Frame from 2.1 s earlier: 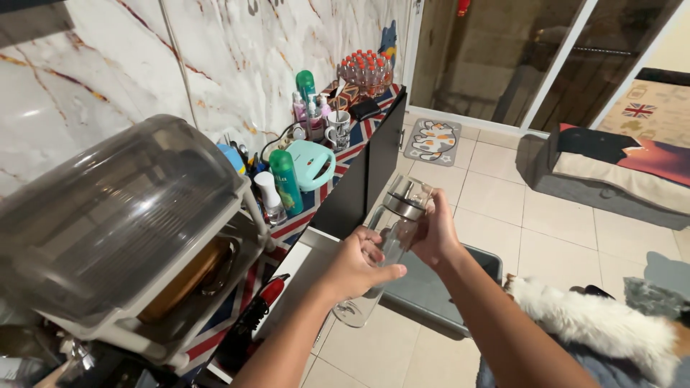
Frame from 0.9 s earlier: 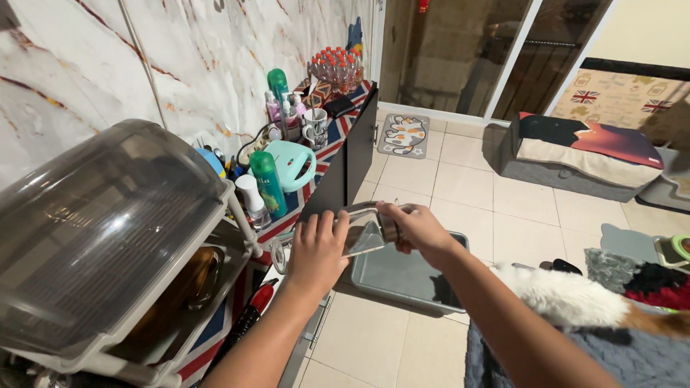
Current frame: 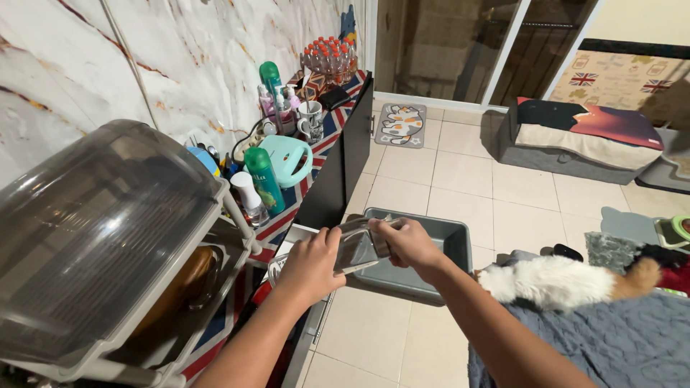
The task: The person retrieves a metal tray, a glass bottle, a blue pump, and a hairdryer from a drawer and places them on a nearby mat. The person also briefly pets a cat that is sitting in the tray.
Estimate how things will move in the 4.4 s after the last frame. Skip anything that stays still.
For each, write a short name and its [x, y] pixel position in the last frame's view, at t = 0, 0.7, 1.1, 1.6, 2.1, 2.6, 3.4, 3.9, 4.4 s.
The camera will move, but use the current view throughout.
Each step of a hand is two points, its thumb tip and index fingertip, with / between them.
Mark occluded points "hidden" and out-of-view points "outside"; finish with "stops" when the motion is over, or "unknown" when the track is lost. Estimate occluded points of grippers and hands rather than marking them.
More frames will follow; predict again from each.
clear glass bottle: [323, 259] [353, 285] [351, 302] [351, 315] [406, 329] [467, 228] [537, 169] [563, 186] [595, 176]
metal bottle lid with strap: [383, 237] [412, 228] [417, 236] [427, 250] [486, 247] [586, 220] outside outside outside
left hand: [335, 273]/[336, 236] [374, 306]/[373, 279] [376, 323]/[382, 299] [367, 325]/[388, 317] [376, 334]/[423, 351] [450, 200]/[476, 205] [571, 172]/[529, 147] [596, 200]/[560, 165] [614, 196]/[605, 161]
right hand: [371, 225]/[381, 241] [410, 260]/[398, 227] [410, 275]/[395, 231] [425, 290]/[398, 252] [510, 298]/[441, 244] [615, 200]/[559, 195] outside outside outside

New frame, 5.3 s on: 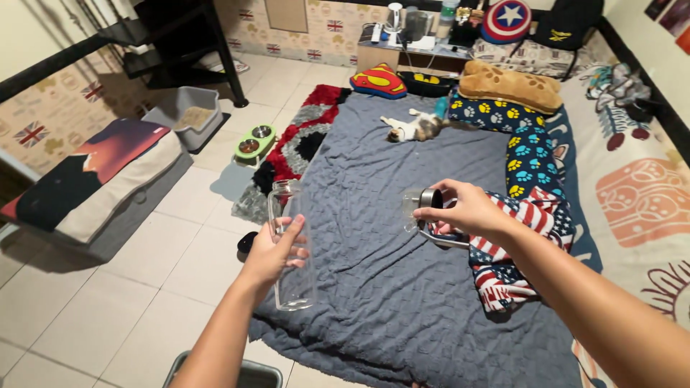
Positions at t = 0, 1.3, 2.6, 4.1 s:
clear glass bottle: [291, 246] [339, 202] [342, 255] [345, 273]
metal bottle lid with strap: [424, 207] [416, 200] [378, 255] [359, 269]
left hand: [302, 218]/[291, 223] [346, 207]/[330, 199] [349, 255]/[339, 251] [334, 221]/[326, 221]
right hand: [417, 219]/[427, 198] [409, 211]/[422, 208] [375, 263]/[387, 256] [378, 228]/[385, 226]

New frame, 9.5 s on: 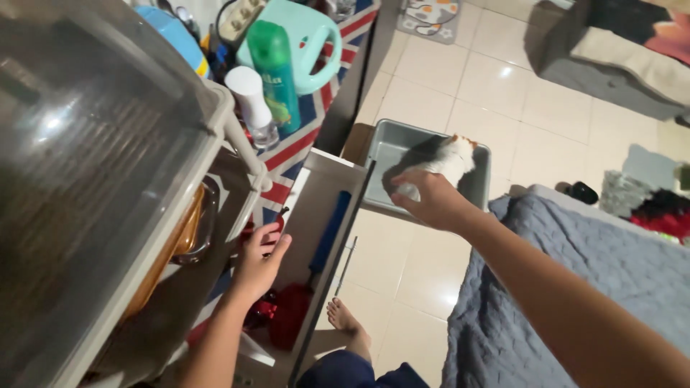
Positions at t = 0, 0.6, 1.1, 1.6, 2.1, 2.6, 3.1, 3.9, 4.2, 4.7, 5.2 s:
blue hand pump: [330, 233] [330, 233] [330, 233] [330, 233] [330, 233] [330, 233] [347, 244] [329, 239] [329, 232] [437, 249] [518, 310]
left hand: [289, 236]/[277, 227] [281, 272]/[274, 257] [301, 279]/[297, 266] [316, 307]/[296, 265] [343, 288]/[323, 263] [340, 258]/[331, 263] [350, 263]/[337, 266] [331, 269]/[320, 267] [322, 271]/[316, 266] [388, 295]/[379, 267] [442, 350]/[434, 314]
right hand: [394, 200]/[392, 183] [425, 282]/[430, 261] [368, 305]/[377, 283] [355, 318]/[369, 297] [327, 318]/[338, 290] [337, 312]/[342, 284] [353, 314]/[360, 289] [361, 312]/[367, 292] [373, 300]/[382, 281] [458, 260]/[477, 237] [590, 245]/[556, 251]

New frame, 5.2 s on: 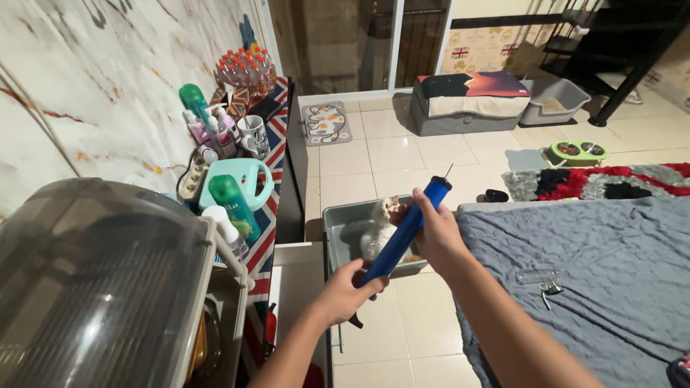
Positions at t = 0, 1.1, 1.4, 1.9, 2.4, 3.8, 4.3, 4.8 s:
blue hand pump: [405, 233] [413, 247] [398, 237] [384, 215] [339, 196] [389, 185] stops
left hand: [388, 280]/[382, 273] [360, 271]/[378, 290] [365, 273]/[364, 273] [322, 224]/[331, 237] [312, 197]/[316, 205] [380, 161]/[383, 165] [391, 150]/[387, 153] [391, 162]/[388, 162]
right hand: [416, 188]/[412, 201] [428, 209]/[418, 225] [412, 202]/[406, 217] [395, 190]/[393, 204] [338, 172]/[339, 183] [383, 183]/[383, 192] stops

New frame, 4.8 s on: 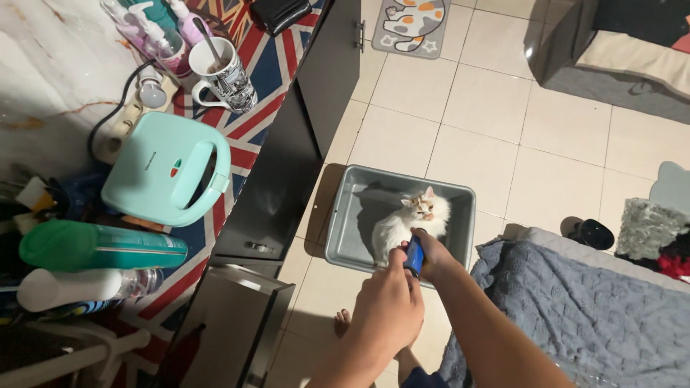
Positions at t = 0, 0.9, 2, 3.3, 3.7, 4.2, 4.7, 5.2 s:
blue hand pump: [414, 254] [401, 252] [398, 232] [382, 211] [403, 202] [441, 194] [472, 214] [514, 270]
gray rectangular tray: [400, 225] [400, 225] [400, 225] [400, 225] [393, 225] [413, 209] stops
left hand: [408, 278]/[407, 263] [366, 259]/[368, 259] [389, 225]/[388, 230] [381, 228]/[377, 233] [402, 221]/[397, 230] [429, 208]/[422, 214] [453, 225]/[448, 234] [494, 281]/[486, 280]
right hand: [413, 228]/[408, 241] [415, 224]/[414, 235] [396, 218]/[392, 231] [432, 225]/[431, 227] [448, 234]/[465, 230] [472, 197]/[475, 203] [502, 205]/[493, 204] [516, 269]/[510, 273]

